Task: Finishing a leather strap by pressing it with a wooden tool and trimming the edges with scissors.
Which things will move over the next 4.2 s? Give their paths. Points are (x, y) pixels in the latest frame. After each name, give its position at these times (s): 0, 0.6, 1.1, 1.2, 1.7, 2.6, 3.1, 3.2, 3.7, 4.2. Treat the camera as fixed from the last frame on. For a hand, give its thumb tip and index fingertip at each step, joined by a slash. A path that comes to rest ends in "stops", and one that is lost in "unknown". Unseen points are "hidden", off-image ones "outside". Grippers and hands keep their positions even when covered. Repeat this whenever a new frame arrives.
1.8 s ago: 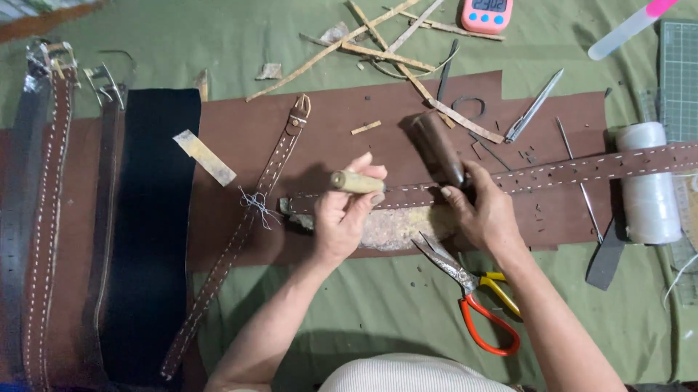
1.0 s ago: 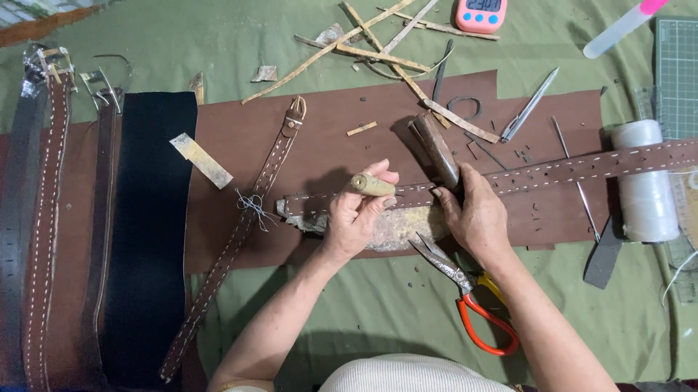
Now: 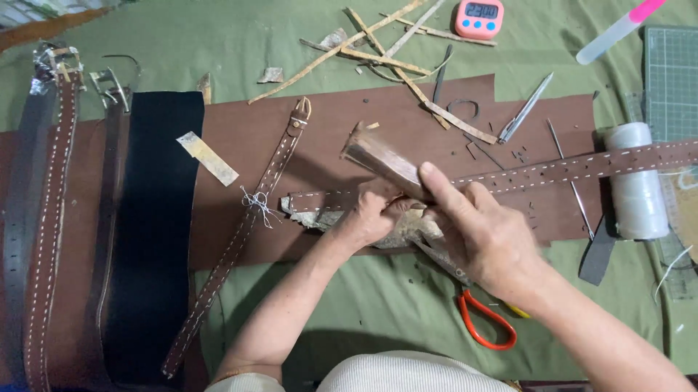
wooden-handled awl: (380, 168) (369, 153) (364, 157) (352, 158) (436, 147) (439, 135) stops
chisel with dark wooden handle: (412, 183) (485, 114) (500, 120) stops
scissors with red and yellow handles: (465, 284) (465, 284) (465, 284) (465, 284) (465, 284) (463, 282) (449, 273) (446, 273) (460, 277) (469, 282)
long brown stitched leather strap: (496, 183) (488, 187) (525, 175) (522, 185) (515, 191) (498, 190) (493, 184) (491, 184) (491, 188) (501, 187)
left hand: (413, 197)/(416, 188) (389, 168)/(382, 158) (376, 162)/(373, 146) (360, 158)/(359, 142) (428, 153)/(438, 135) (398, 215)/(395, 194) (402, 210)/(406, 203) (403, 210)/(407, 202) (414, 212)/(419, 180) (423, 214)/(425, 193)
right hand: (436, 219)/(434, 172) (480, 133)/(500, 103) (460, 172)/(462, 160) (455, 183)/(455, 174) (488, 278)/(497, 253) (472, 307)/(445, 277) (491, 295)/(426, 271) (488, 292)/(425, 273) (504, 293)/(436, 276) (516, 300)/(447, 283)

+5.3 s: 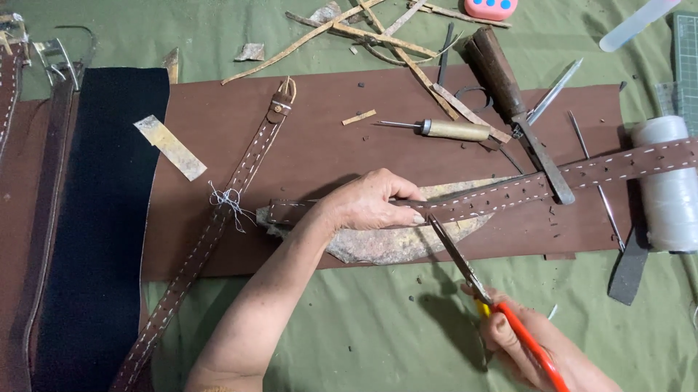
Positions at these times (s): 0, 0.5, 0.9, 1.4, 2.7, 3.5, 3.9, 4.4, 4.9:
scissors with red and yellow handles: (483, 294) (494, 287) (488, 284) (486, 284) (497, 287) (492, 286) (506, 282) (491, 287) (485, 278)
left hand: (417, 220)/(424, 220) (413, 221)/(417, 219) (416, 214)/(421, 212) (414, 213)/(425, 207) (421, 204)/(427, 207) (423, 210)/(429, 212) (422, 215)/(424, 219) (422, 210)/(422, 217) (422, 204)/(429, 205)
right hand: (490, 320)/(459, 296) (513, 292)/(465, 292) (494, 306)/(491, 262) (510, 290)/(451, 291) (536, 297)/(465, 294) (527, 289)/(464, 299) (536, 274)/(479, 301) (498, 296)/(467, 309) (496, 296)/(462, 286)

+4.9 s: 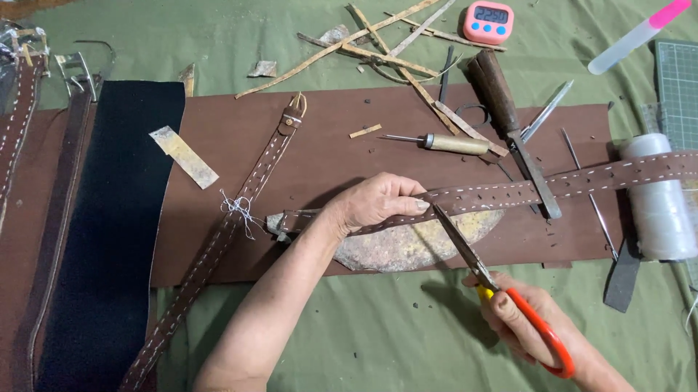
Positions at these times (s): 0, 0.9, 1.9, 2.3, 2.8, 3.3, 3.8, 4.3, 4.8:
scissors with red and yellow handles: (486, 280) (499, 286) (473, 286) (469, 283) (466, 288) (464, 290) (508, 292) (460, 295) (475, 304)
long brown stitched leather strap: (508, 195) (510, 195) (516, 194) (516, 194) (516, 194) (516, 194) (516, 194) (515, 192) (527, 186)
flat mottled stone slab: (393, 245) (393, 245) (393, 245) (393, 245) (393, 245) (393, 245) (393, 245) (400, 243) (428, 246)
left hand: (426, 209)/(433, 210) (441, 217)/(445, 218) (407, 225)/(414, 221) (435, 243)/(468, 238) (439, 251)/(468, 261) (443, 249)/(466, 269) (421, 237)/(419, 232) (414, 209)/(417, 202) (438, 210)/(435, 210)
right hand: (497, 295)/(464, 289) (484, 305)/(491, 314) (457, 298)/(463, 312) (460, 296)/(475, 344) (460, 301)/(469, 351) (446, 302)/(469, 346) (545, 292)/(476, 309) (491, 287)/(436, 317) (510, 308)/(449, 327)

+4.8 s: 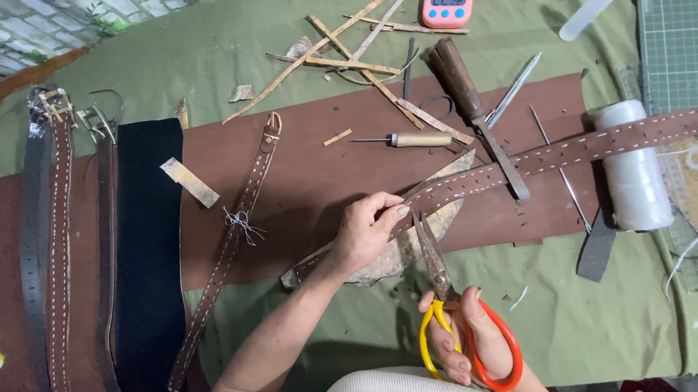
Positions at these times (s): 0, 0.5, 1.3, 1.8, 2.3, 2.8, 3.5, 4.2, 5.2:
flat mottled stone slab: (397, 242) (399, 245) (418, 253) (419, 257) (427, 257) (432, 253) (411, 248) stops
left hand: (403, 209)/(402, 208) (405, 211)/(404, 207) (409, 213)/(413, 212) (422, 217)/(425, 211) (426, 222)/(425, 218) (429, 220)/(423, 215) (433, 269)/(465, 272) (427, 262)/(455, 277) (432, 261)/(467, 248)
right hand: (475, 290)/(421, 310) (474, 292)/(422, 313) (452, 300)/(412, 304) (453, 306)/(416, 301) (443, 307)/(414, 298) (438, 305)/(420, 294) (470, 303)/(434, 339) (464, 299)/(419, 304) (466, 301)/(423, 309)

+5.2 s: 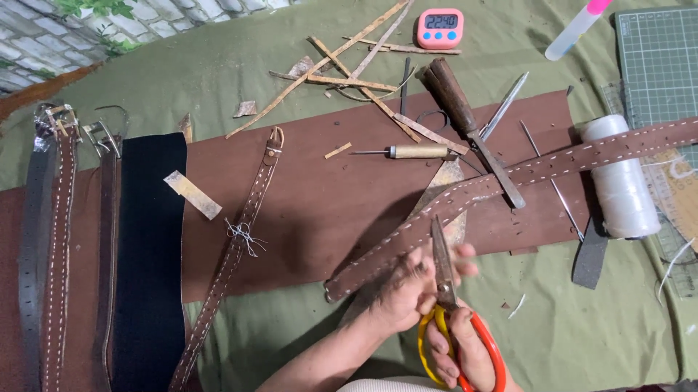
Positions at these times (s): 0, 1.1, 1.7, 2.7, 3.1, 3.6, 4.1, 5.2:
scissors with red and yellow handles: (446, 294) (469, 292) (469, 289) (455, 283) (450, 286) (439, 289) (451, 294) (452, 294)
long brown stitched leather strap: (486, 185) (483, 189) (478, 190) (482, 197) (479, 197) (479, 197) (480, 197) (480, 205)
left hand: (432, 264)/(465, 253) (400, 225)/(414, 220) (404, 219)/(415, 235) (404, 231)/(412, 249) (417, 245)/(443, 235) (414, 245)/(435, 248) (398, 229)/(407, 241) (404, 220)/(404, 236)
right hand: (465, 304)/(424, 313) (493, 295)/(450, 316) (492, 292)/(449, 313) (480, 283)/(439, 307) (476, 283)/(435, 311) (448, 295)/(427, 316) (456, 298)/(433, 316) (446, 306)/(457, 329)

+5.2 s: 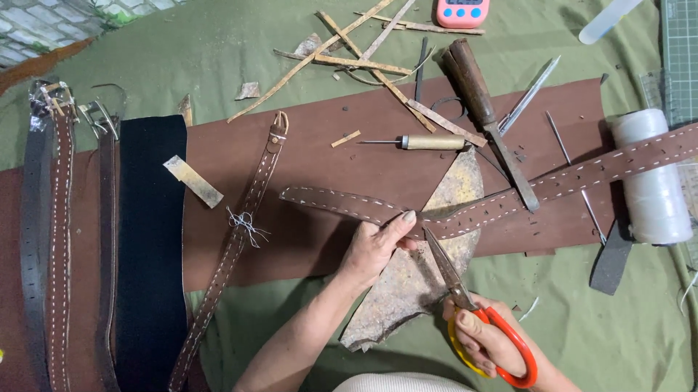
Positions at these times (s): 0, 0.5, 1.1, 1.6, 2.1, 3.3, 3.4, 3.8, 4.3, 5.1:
scissors with red and yellow handles: (461, 298) (487, 301) (492, 299) (524, 320) (546, 308) (559, 351) (554, 349) (538, 343) (519, 325) (524, 312)
long brown stitched leather strap: (496, 206) (496, 205) (499, 199) (515, 205) (535, 205) (535, 198) (536, 199) (535, 200) (525, 197) (519, 196)
left hand: (413, 219)/(413, 235) (404, 221)/(412, 223) (417, 242)/(405, 213) (474, 253)/(484, 246) (518, 271)/(516, 259) (508, 255)/(507, 240) (508, 254)/(510, 244) (507, 254)/(507, 241) (508, 253)/(500, 241) (495, 246)/(492, 235)
right hand: (455, 312)/(465, 335) (500, 315)/(459, 301) (492, 333)/(472, 291) (500, 372)/(518, 289) (495, 342)/(570, 294) outside/(524, 334) (590, 391)/(520, 335) (535, 378)/(523, 323) (490, 336)/(516, 305) (507, 317)/(514, 298)

